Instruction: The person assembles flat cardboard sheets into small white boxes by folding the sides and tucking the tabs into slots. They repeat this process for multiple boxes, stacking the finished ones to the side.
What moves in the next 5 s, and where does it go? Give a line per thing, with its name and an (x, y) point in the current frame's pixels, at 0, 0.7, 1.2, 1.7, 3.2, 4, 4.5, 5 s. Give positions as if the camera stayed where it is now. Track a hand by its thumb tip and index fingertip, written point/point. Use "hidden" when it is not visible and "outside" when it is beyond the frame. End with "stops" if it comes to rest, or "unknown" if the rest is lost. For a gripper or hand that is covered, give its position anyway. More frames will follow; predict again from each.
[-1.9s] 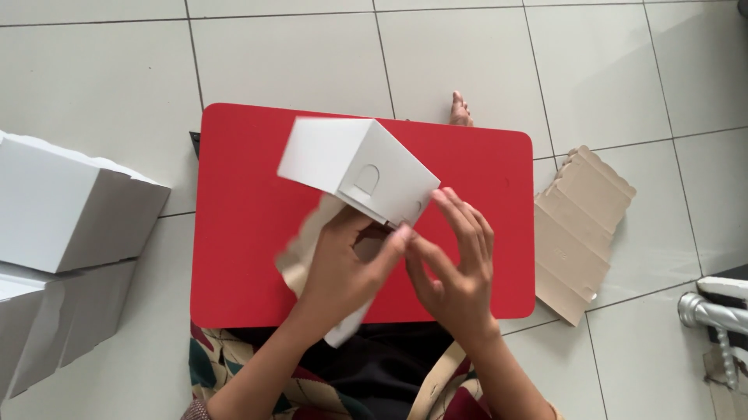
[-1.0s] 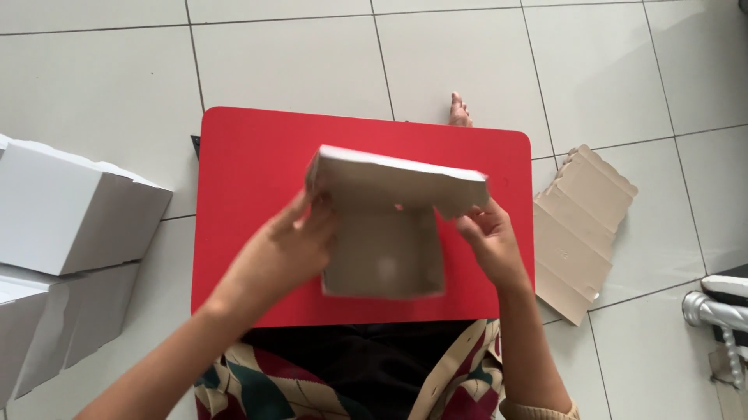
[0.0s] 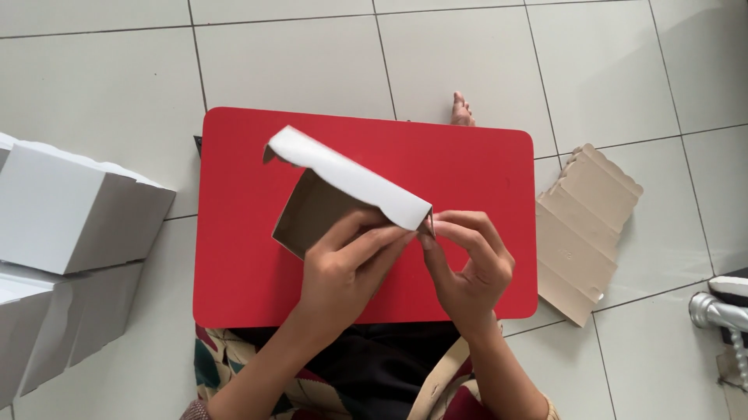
white cardboard box with scalloped lid: (341, 201) (333, 185) (340, 188) (384, 215) (359, 170) (363, 161) (351, 166) (361, 165)
left hand: (414, 239)/(412, 230) (388, 227)/(399, 222) (413, 265)/(416, 225) (368, 246)/(390, 210) (389, 260)/(404, 234) (374, 224)/(423, 173) (378, 244)/(400, 213) (389, 270)/(331, 183)
right hand: (421, 228)/(430, 224) (406, 241)/(417, 237) (387, 232)/(444, 195) (413, 137)/(446, 90) (403, 232)/(410, 247) (411, 231)/(423, 230) (411, 239)/(426, 211) (383, 228)/(410, 223)

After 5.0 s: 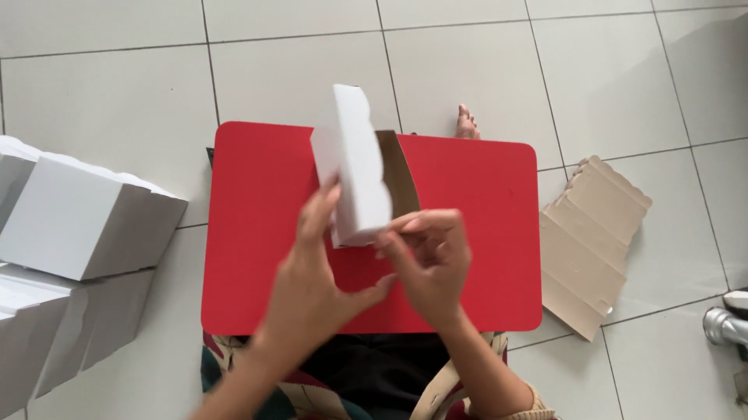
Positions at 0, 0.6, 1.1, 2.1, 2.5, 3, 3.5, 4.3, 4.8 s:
white cardboard box with scalloped lid: (365, 175) (359, 193) (351, 197) (347, 197) (351, 196) (403, 231) (409, 200) (421, 190) (433, 196)
left hand: (391, 278)/(335, 193) (286, 213)/(295, 173) (281, 222)/(310, 206) (321, 268)/(327, 208) (319, 199)/(305, 157) (361, 227)/(362, 181) (383, 196)/(374, 142) (491, 240)/(468, 188) (464, 250)/(470, 195)
right hand: (386, 236)/(412, 232) (401, 161)/(408, 121) (418, 189)/(391, 172) (396, 225)/(400, 196) (395, 158)/(402, 123) (439, 209)/(444, 189) (463, 183)/(463, 157) (481, 182)/(475, 157) (503, 239)/(511, 211)

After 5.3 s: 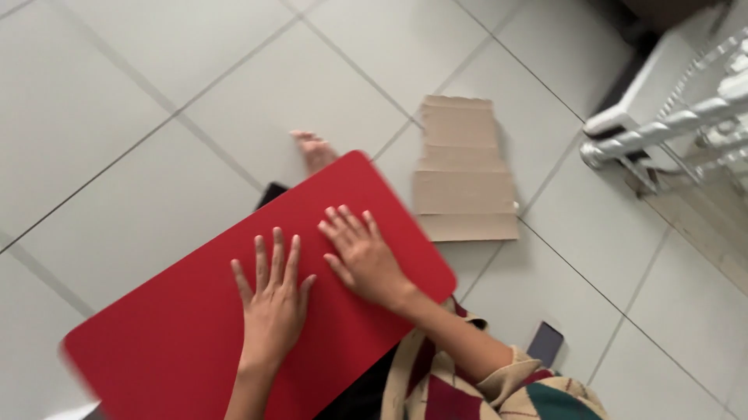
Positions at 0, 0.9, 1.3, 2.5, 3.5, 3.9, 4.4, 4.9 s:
flat brown cardboard box sheet: (464, 169) (464, 169) (464, 169) (441, 130) (225, 257) (159, 259) (137, 267) (115, 272)
left hand: (314, 280)/(295, 240) (433, 238)/(448, 186) (415, 215)/(437, 183) (452, 150)/(451, 160) (143, 409)/(168, 383) outside/(127, 400) outside outside
right hand: (326, 256)/(320, 223) (436, 246)/(444, 204) (438, 242)/(438, 202) (515, 173)/(501, 164) (332, 351)/(312, 346) (267, 374)/(273, 335) (284, 350)/(304, 325) (211, 385)/(192, 346)

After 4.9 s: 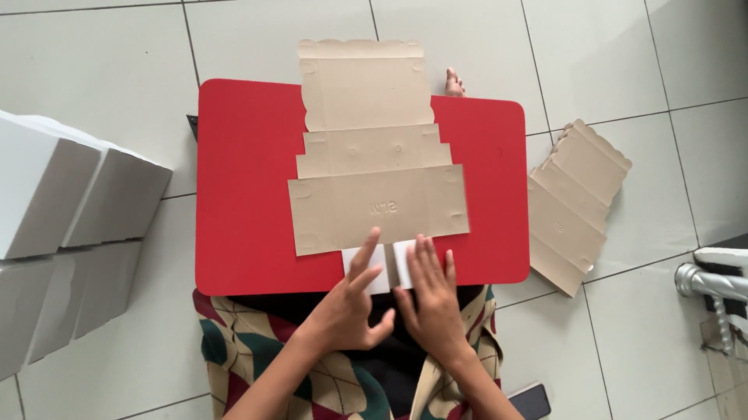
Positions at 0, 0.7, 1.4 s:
left hand: (395, 309)/(383, 262) (316, 278)/(327, 272) (333, 224)/(304, 183)
right hand: (396, 286)/(409, 246) (457, 265)/(449, 263) (442, 239)/(472, 212)

